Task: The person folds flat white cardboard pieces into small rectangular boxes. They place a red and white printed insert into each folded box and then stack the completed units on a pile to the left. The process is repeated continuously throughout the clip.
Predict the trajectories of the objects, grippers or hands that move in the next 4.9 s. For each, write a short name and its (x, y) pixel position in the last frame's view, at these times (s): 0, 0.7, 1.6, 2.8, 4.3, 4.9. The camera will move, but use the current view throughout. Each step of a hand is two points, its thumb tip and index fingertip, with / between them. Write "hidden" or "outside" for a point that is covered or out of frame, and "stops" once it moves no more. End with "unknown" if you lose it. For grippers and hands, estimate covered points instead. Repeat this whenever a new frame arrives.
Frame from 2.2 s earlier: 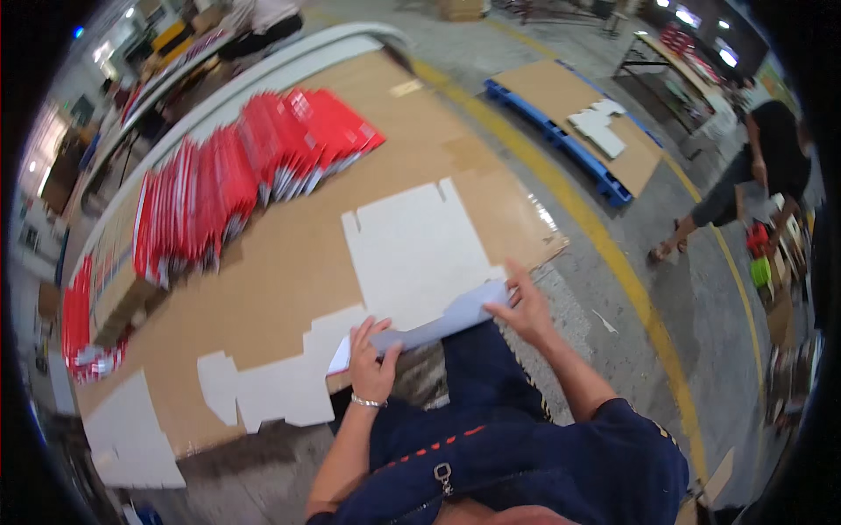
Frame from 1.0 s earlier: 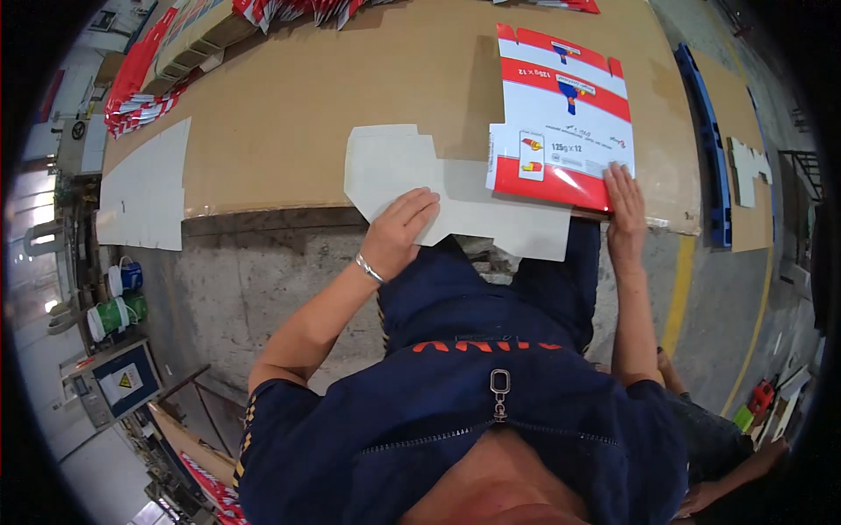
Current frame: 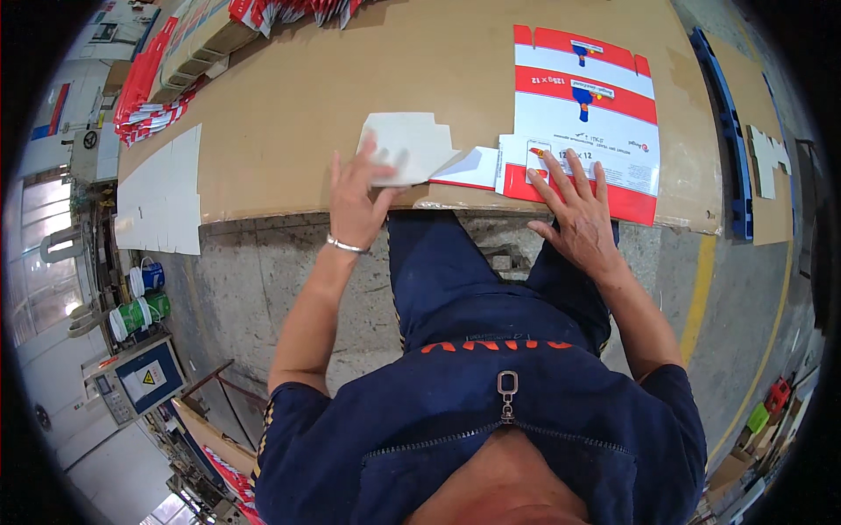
red and white cardboard box blank: (572, 131) (583, 126) (585, 129) outside hidden hidden
red and white cardboard box blank: (160, 197) (160, 197) (160, 197) (160, 197) (160, 197) (188, 189)
left hand: (399, 191)/(371, 138) (469, 166)/(484, 123) (497, 182)/(496, 131) outside (222, 197)/(198, 207) (184, 236)/(196, 246)
right hand: (533, 228)/(532, 171) (570, 197)/(533, 166) (565, 213)/(535, 182) (674, 26)/(673, 12) outside (301, 211)/(266, 190)

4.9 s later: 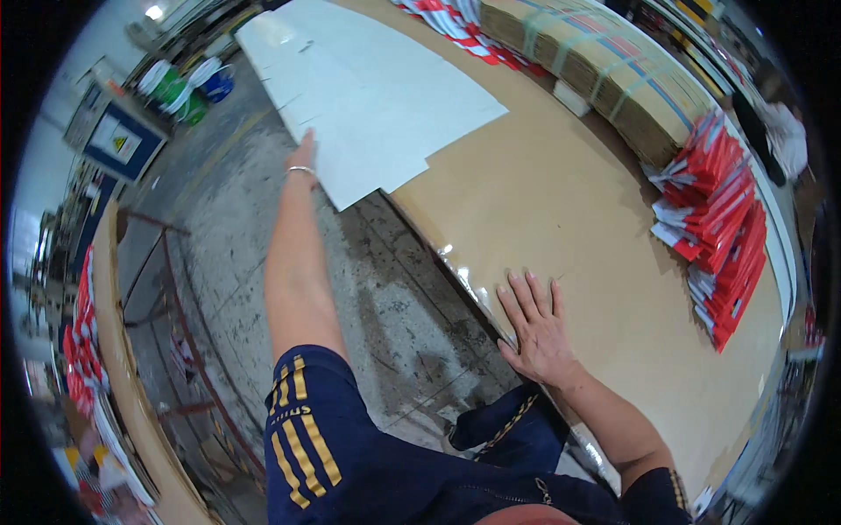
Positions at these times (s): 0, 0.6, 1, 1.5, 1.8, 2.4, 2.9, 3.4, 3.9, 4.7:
red and white cardboard box blank: (368, 98) (395, 131) (509, 281) (587, 361) (653, 447) (676, 482) (677, 498) outside (686, 493) (694, 503)
left hand: (316, 133)/(307, 151) (348, 170)/(339, 165) (454, 316)/(434, 294) (511, 403)/(500, 375) (561, 424)/(583, 415) (610, 485)/(624, 477) (625, 490)/(648, 480) (600, 521)/(642, 505) (601, 496)/(632, 492) (649, 450)/(650, 442)
right hand: (502, 345)/(504, 289) (502, 340)/(511, 287) (529, 414)/(521, 388) (604, 447)/(607, 433) (627, 519)/(635, 513) (628, 520)/(652, 522) outside outside outside/(661, 514) outside/(663, 521)

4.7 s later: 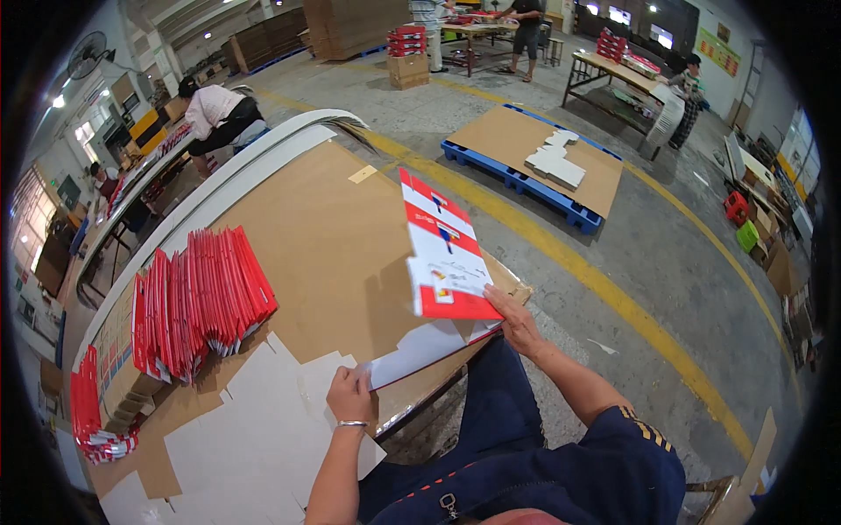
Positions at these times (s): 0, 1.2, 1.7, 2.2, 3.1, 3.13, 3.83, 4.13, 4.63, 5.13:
red and white cardboard box blank: (444, 269) (448, 304) (453, 299) (453, 301) (456, 302) (456, 302) (446, 320) (393, 287) (365, 265) (258, 263)
left hand: (367, 375)/(361, 375) (344, 395)/(312, 366) (360, 358)/(346, 349) (412, 371)/(404, 338) (418, 350)/(397, 317) (416, 341)/(395, 308) (420, 358)/(416, 351) (403, 335)/(398, 316) (360, 466)/(320, 430) (354, 468)/(331, 438)
right hand: (499, 318)/(484, 294) (452, 375)/(431, 346) (455, 363)/(433, 347) (455, 351)/(426, 340) (447, 365)/(430, 349) (446, 366)/(429, 350) (462, 400)/(460, 383) (439, 352)/(432, 348) (402, 247)/(393, 229) (276, 288)/(267, 277)

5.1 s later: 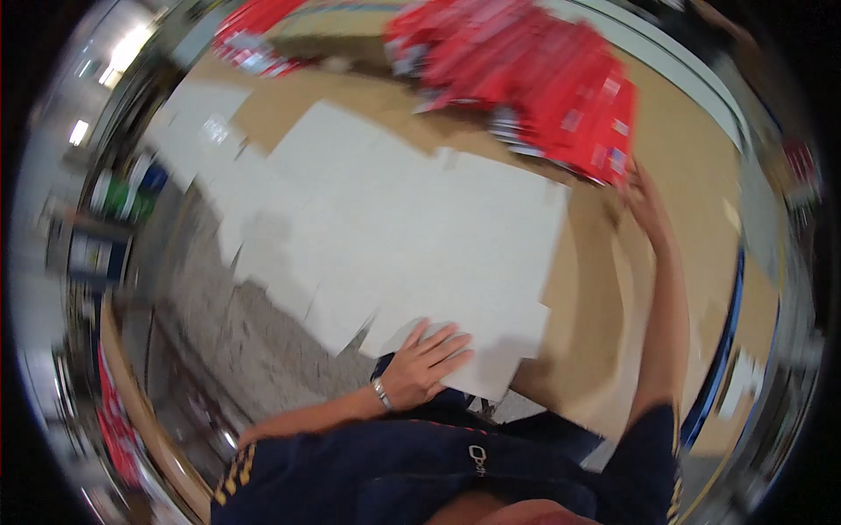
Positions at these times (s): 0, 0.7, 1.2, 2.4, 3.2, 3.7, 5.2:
red and white cardboard box blank: (607, 131) (625, 146) stops
red and white cardboard box blank: (401, 249) (404, 291) (462, 268) (593, 389) (620, 363) (624, 404) (612, 366)
left hand: (441, 380)/(470, 351) (461, 410)/(457, 377) (408, 345)/(400, 309) (478, 356)/(507, 343) (564, 391)/(575, 376) (557, 426)/(602, 396) (451, 343)/(494, 319)
right hand: (610, 187)/(612, 164) (547, 388)/(537, 375) (561, 349)/(554, 344) (605, 460)/(605, 452) (620, 433)/(657, 431) (582, 419)/(575, 413) (543, 415)/(569, 385)

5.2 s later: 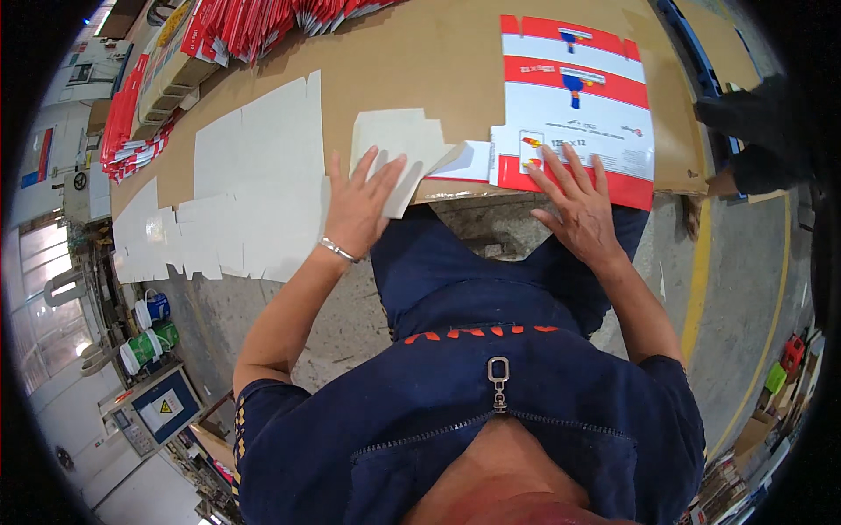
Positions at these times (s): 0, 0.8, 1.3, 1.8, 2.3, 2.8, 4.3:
red and white cardboard box blank: (562, 121) (591, 105) (597, 111) (593, 112) (582, 103) (555, 82) outside
red and white cardboard box blank: (250, 184) (250, 184) (250, 184) (250, 184) (250, 184) (250, 184) (524, 128)
left hand: (394, 208)/(403, 157) (447, 137)/(451, 98) (485, 156)/(494, 115) (490, 158)/(491, 116) (526, 108)/(509, 66) (414, 235)/(371, 179) (415, 180)/(408, 165)
right hand: (536, 213)/(532, 166) (568, 186)/(540, 152) (561, 189)/(535, 151) (563, 197)/(537, 158) (558, 227)/(545, 202) (648, 156)/(646, 140) (616, 203)/(622, 186)

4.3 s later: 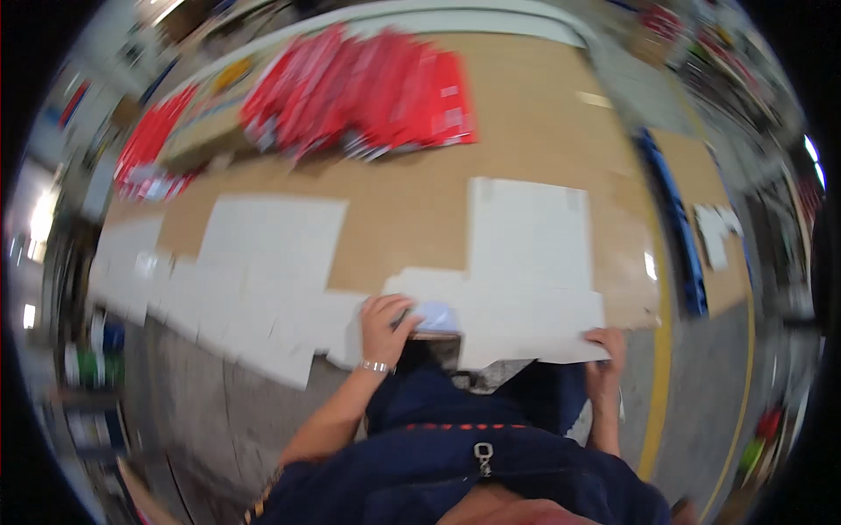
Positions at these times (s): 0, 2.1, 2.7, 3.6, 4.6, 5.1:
red and white cardboard box blank: (513, 282) (526, 269) (532, 279) (545, 277) (551, 244) (481, 100)
left hand: (418, 322)/(414, 308) (458, 321)/(455, 271) (393, 287)/(354, 262) unknown
right hand: (585, 349)/(592, 337) (524, 332)/(529, 291) (500, 350)/(509, 308) (528, 342)/(506, 314) (579, 331)/(582, 317) (493, 119)/(496, 111)

